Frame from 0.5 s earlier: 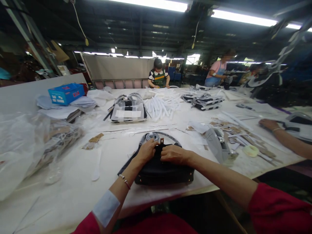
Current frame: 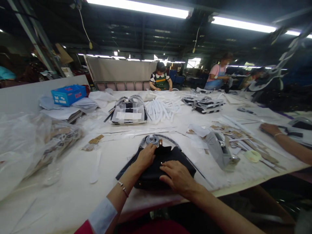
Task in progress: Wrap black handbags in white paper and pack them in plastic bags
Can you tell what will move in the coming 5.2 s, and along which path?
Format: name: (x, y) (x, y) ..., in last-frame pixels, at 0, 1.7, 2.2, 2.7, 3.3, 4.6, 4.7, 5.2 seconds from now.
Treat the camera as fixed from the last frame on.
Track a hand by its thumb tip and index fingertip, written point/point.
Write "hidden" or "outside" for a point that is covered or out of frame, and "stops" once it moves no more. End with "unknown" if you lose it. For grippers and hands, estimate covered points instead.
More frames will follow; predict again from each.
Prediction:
black handbag with gold clasp: (160, 168) hidden (166, 164) (164, 164) stops
thin white paper sheet: hidden outside (255, 222) (216, 132) (162, 152) (160, 154) (160, 154) (162, 157)
right hand: (162, 176)/(161, 168) outside unknown

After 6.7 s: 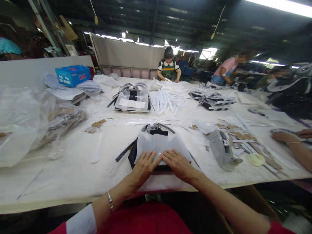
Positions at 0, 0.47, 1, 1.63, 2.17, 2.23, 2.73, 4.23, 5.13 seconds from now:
black handbag with gold clasp: (159, 152) (159, 152) (159, 152) (160, 154) (159, 156) (160, 156) (161, 155) (164, 156) (159, 145)
thin white paper sheet: (160, 146) (158, 150) (160, 148) (160, 150) (161, 151) (162, 154) (162, 152) (161, 152) (139, 138)
left hand: (151, 164)/(161, 157) (145, 167)/(155, 157) (165, 158)/(163, 153) (163, 163)/(164, 150) (163, 162)/(163, 152) (163, 162)/(161, 154) (159, 159)/(155, 154) (160, 162)/(157, 153) (114, 119)/(114, 122)
right hand: (171, 162)/(160, 157) (178, 165)/(160, 157) (173, 164)/(160, 156) (158, 128)/(158, 127) (160, 145)/(159, 145) (161, 148)/(159, 149) (164, 157)/(160, 158) (161, 155)/(160, 157) (130, 109)/(129, 110)

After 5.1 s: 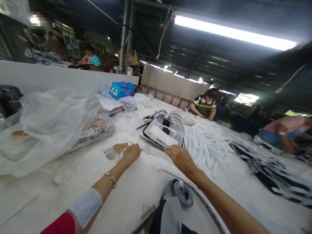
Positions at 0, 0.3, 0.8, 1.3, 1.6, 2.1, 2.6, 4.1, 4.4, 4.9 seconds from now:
strip of clear tape: (153, 150) (151, 143) (152, 148) (152, 143) (154, 136) (154, 138) (155, 135) (157, 135) stops
left hand: (140, 149)/(139, 152) (149, 146)/(143, 149) (153, 147)/(149, 149) (157, 138)/(153, 141) (156, 131)/(155, 136) (151, 143)/(153, 135) (153, 140)/(153, 134) (152, 142)/(156, 138) (151, 142)/(155, 139) (154, 138)/(157, 137)
right hand: (167, 151)/(165, 151) (152, 140)/(152, 133) (154, 142)/(152, 139) (154, 145)/(151, 140) (155, 140)/(154, 142) (155, 140)/(154, 141) (157, 133)/(157, 134) (157, 129)/(157, 128) (159, 127)/(158, 128) (176, 130)/(174, 131)

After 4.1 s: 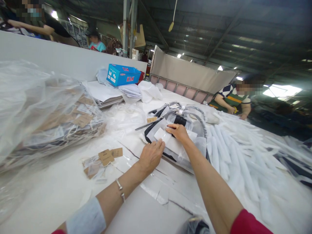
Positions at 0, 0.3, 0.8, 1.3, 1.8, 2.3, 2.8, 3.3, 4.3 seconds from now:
black handbag with gold clasp: (196, 229) (196, 229) (196, 229) (196, 229) hidden hidden hidden hidden outside
left hand: (158, 149)/(164, 143) (157, 149)/(163, 144) (161, 144)/(166, 141) outside/(182, 233) outside outside outside outside outside
right hand: (167, 129)/(167, 126) (170, 127)/(168, 127) (202, 138)/(196, 138) unknown

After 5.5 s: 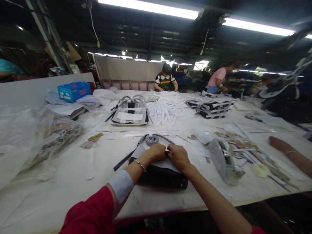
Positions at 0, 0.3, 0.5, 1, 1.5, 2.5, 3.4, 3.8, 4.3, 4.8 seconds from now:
left hand: (164, 155)/(164, 153) (161, 151)/(162, 151) (160, 150)/(162, 150) (159, 150)/(161, 150) (158, 153)/(160, 153) (149, 149)/(150, 151) (148, 159)/(148, 152) (150, 178)/(155, 160) (151, 180)/(154, 163) (142, 170)/(153, 163)
right hand: (170, 153)/(168, 150) (170, 150)/(170, 151) (169, 152)/(171, 152) (169, 145)/(169, 146) (164, 156)/(168, 157) (161, 156)/(165, 152) (168, 164)/(167, 155) (163, 180)/(159, 164) (162, 178)/(159, 164) (168, 174)/(158, 162)

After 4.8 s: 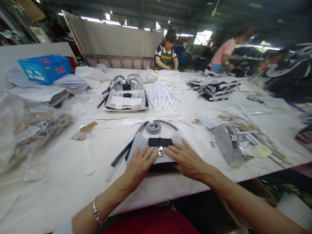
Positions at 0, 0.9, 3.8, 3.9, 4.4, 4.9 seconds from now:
folded white paper strip: hidden hidden (194, 101) (178, 111) (155, 153) (154, 156)
left hand: (147, 161)/(158, 152) (143, 166)/(159, 162) (151, 169)/(164, 163) (152, 170)/(164, 163) (151, 171)/(160, 164) (152, 177)/(160, 168)
right hand: (175, 163)/(164, 151) (173, 167)/(166, 154) (205, 110)/(202, 104) (196, 120)/(189, 112) (183, 158)/(168, 156) (176, 161)/(166, 161)

